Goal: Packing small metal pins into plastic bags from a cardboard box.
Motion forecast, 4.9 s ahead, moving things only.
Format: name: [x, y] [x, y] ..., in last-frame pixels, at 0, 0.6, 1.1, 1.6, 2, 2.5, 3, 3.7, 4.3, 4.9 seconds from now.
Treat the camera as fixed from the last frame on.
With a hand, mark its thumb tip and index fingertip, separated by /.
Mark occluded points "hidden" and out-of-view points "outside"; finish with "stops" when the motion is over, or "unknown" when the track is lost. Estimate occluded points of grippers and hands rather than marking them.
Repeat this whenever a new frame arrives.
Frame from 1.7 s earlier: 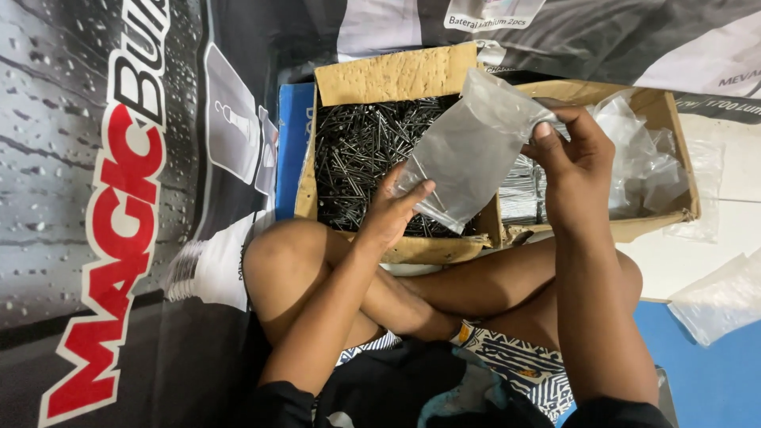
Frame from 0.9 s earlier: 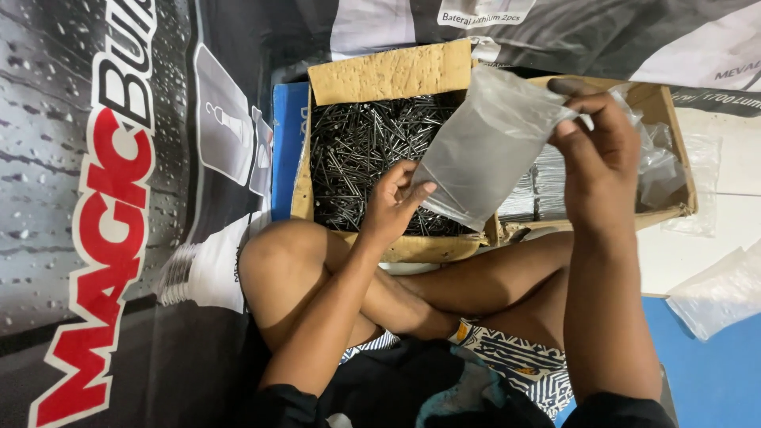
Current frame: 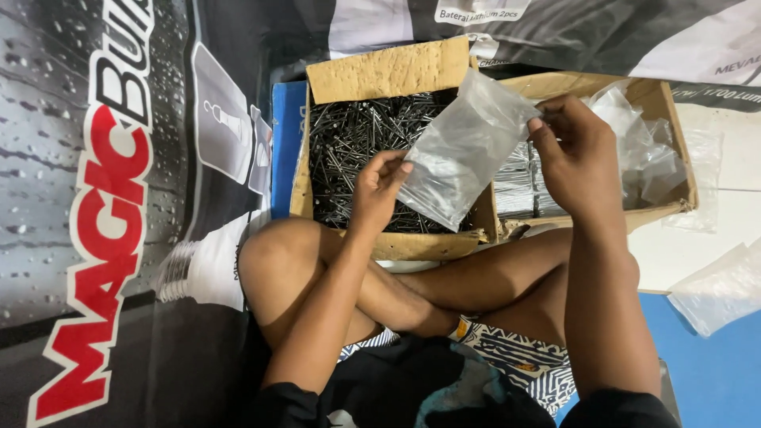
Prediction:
clear plastic bag: [466, 149] [434, 159] [418, 178] [406, 189] [405, 186] [408, 204] [420, 188] [402, 204] [390, 194] [389, 192]
left hand: [411, 169]/[409, 159] [400, 188]/[399, 177] [389, 176]/[376, 170] [391, 185]/[380, 184] [386, 188]/[376, 183] [388, 207]/[382, 194] [394, 205]/[390, 179] [380, 186]/[379, 161] [380, 183]/[380, 155] [369, 174]/[373, 151]
right hand: [536, 120]/[536, 119] [480, 147]/[476, 136] [458, 192]/[451, 191] [442, 195]/[433, 195] [447, 187]/[433, 188] [430, 204]/[422, 197] [451, 177]/[448, 162] [435, 186]/[435, 171] [398, 194]/[395, 197] [407, 214]/[396, 188]

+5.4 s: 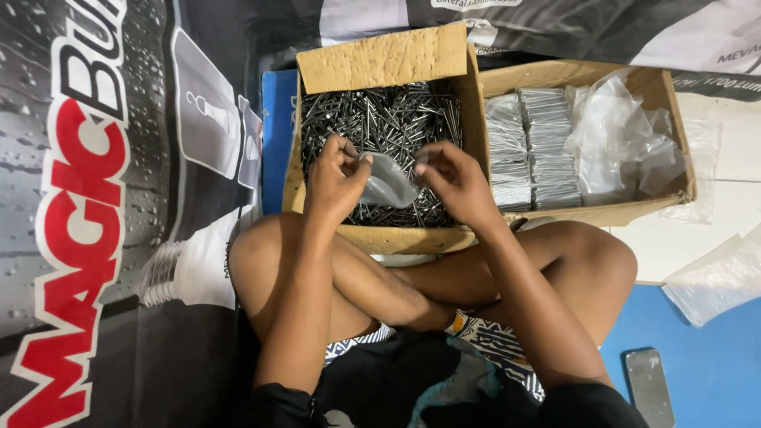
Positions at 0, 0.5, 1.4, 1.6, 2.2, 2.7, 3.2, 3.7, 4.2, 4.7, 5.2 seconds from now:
clear plastic bag: [388, 182] [388, 186] [385, 184] [387, 181] [384, 183] [394, 182] [395, 182] [397, 178] [396, 173] [384, 166] [389, 168]
small metal pin: hidden hidden [427, 168] [407, 175] hidden hidden hidden hidden hidden hidden hidden
left hand: [369, 164]/[359, 160] [370, 162]/[364, 162] [371, 157]/[362, 157] [371, 159]/[367, 156] [378, 163]/[376, 157] [377, 158]/[372, 154] [380, 160]/[374, 154] [378, 161]/[372, 155] [378, 161]/[371, 156] [365, 155]/[360, 149] [365, 156]/[359, 149]
right hand: [418, 169]/[415, 154] [412, 212]/[405, 191] [434, 164]/[438, 156] [409, 177]/[410, 168] [400, 193]/[397, 184] [426, 186]/[410, 162] [395, 199]/[404, 203] [395, 188]/[394, 201] [405, 182]/[407, 177] [412, 174]/[406, 168] [420, 173]/[412, 162]

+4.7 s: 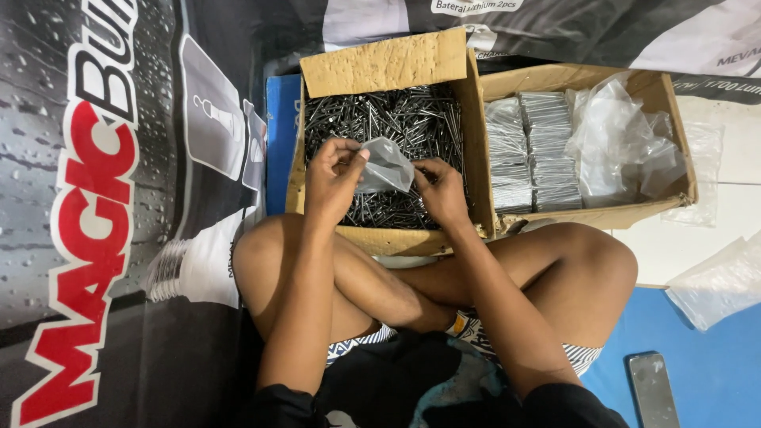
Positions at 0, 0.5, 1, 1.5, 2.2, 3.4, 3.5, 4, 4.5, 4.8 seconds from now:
clear plastic bag: [384, 166] [389, 169] [397, 173] [408, 179] [396, 168] [389, 167] [391, 163] [396, 163] [394, 163] [399, 132]
left hand: [366, 156]/[361, 151] [366, 157]/[360, 151] [378, 169]/[371, 159] [384, 178]/[380, 166] [376, 157]/[367, 150] [387, 164]/[381, 157] [386, 164]/[380, 157] [380, 160]/[375, 153] [359, 143]/[355, 139] [350, 135]/[339, 142]
right hand: [413, 176]/[407, 170] [420, 174]/[413, 163] [429, 191]/[424, 184] [434, 213]/[438, 202] [467, 175]/[472, 172] [400, 174]/[400, 171] [399, 171]/[399, 168] [430, 184]/[411, 167] [417, 166]/[414, 162] [429, 137]/[426, 131]

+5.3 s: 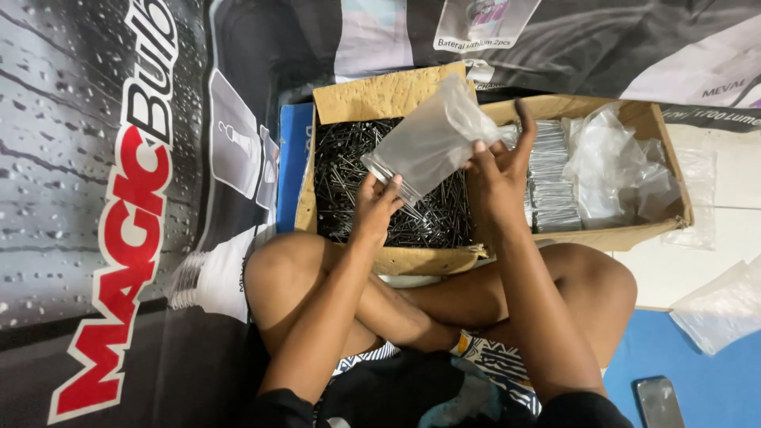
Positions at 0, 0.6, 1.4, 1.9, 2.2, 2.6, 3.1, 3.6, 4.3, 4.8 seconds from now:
clear plastic bag: [430, 140] [449, 162] [465, 180] [457, 189] [458, 190] [455, 182] [455, 181] [458, 179] [450, 175] [399, 163]
left hand: [400, 178]/[386, 160] [428, 195]/[415, 182] [421, 192]/[415, 181] [413, 193]/[405, 184] [413, 195]/[407, 185] [410, 194]/[403, 181] [411, 190]/[405, 186] [417, 190]/[406, 188] [404, 189]/[395, 179] [370, 175]/[366, 168]
right hand: [482, 144]/[505, 114] [426, 202]/[427, 199] [416, 221]/[421, 204] [408, 220]/[410, 218] [412, 217]/[416, 216] [420, 204]/[425, 198] [411, 201]/[425, 186] [423, 202]/[430, 189] [424, 199]/[430, 185] [431, 200]/[420, 185]

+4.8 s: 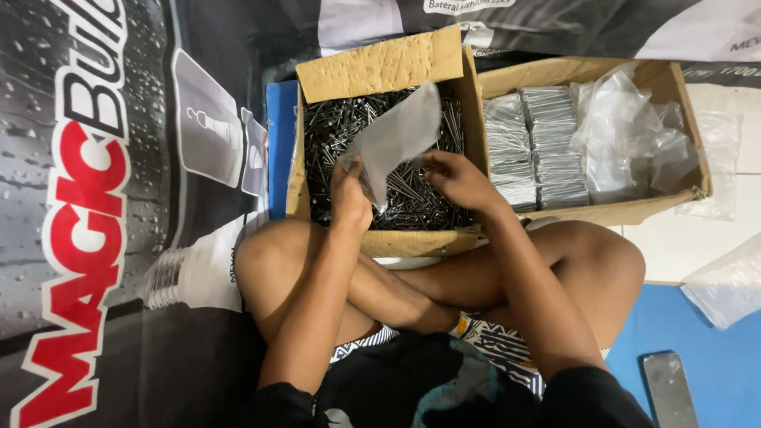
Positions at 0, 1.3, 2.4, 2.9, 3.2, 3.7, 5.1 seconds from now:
clear plastic bag: [390, 143] [394, 156] [372, 161] [372, 163] [376, 165] [373, 167] [375, 180]
small metal pin: hidden [457, 141] [432, 158] [441, 150] [441, 147] [437, 153] hidden
left hand: [359, 156]/[355, 149] [353, 155]/[351, 134] [331, 150]/[329, 133] [334, 150]/[331, 131] [339, 152]/[340, 131] [336, 152]/[337, 129] [341, 159]/[340, 147]
right hand: [425, 181]/[413, 165] [439, 153]/[461, 128] [436, 159]/[426, 150] [440, 149]/[441, 140] [442, 148]/[455, 131] [443, 148]/[454, 134] [415, 180]/[413, 158]

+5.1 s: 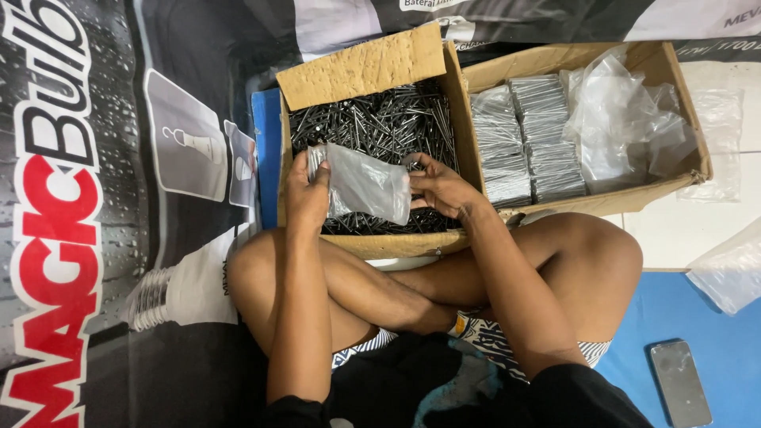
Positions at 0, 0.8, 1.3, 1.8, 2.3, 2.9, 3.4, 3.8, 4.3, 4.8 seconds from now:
clear plastic bag: [361, 184] [396, 159] [404, 142] [367, 112] [367, 112] [377, 133] [388, 142] [392, 144] [399, 154] [411, 167]
small bunch of metal pins: hidden hidden hidden hidden hidden hidden [476, 96] [485, 98] [516, 106] [476, 140]
left hand: [325, 165]/[324, 153] [343, 162]/[345, 149] [367, 165]/[369, 150] [331, 153]/[328, 142] [329, 155]/[321, 144] [329, 158]/[325, 148] [340, 156]/[339, 147] [342, 156]/[345, 147] [351, 160]/[355, 160] [367, 167]/[368, 165]
right hand: [402, 182]/[399, 160] [434, 146]/[436, 112] [429, 93]/[426, 67] [399, 192]/[398, 182] [401, 196]/[400, 187] [417, 159]/[426, 128] [493, 86]/[519, 60] [505, 87]/[532, 62] [522, 122]/[543, 107] [465, 149]/[473, 130]

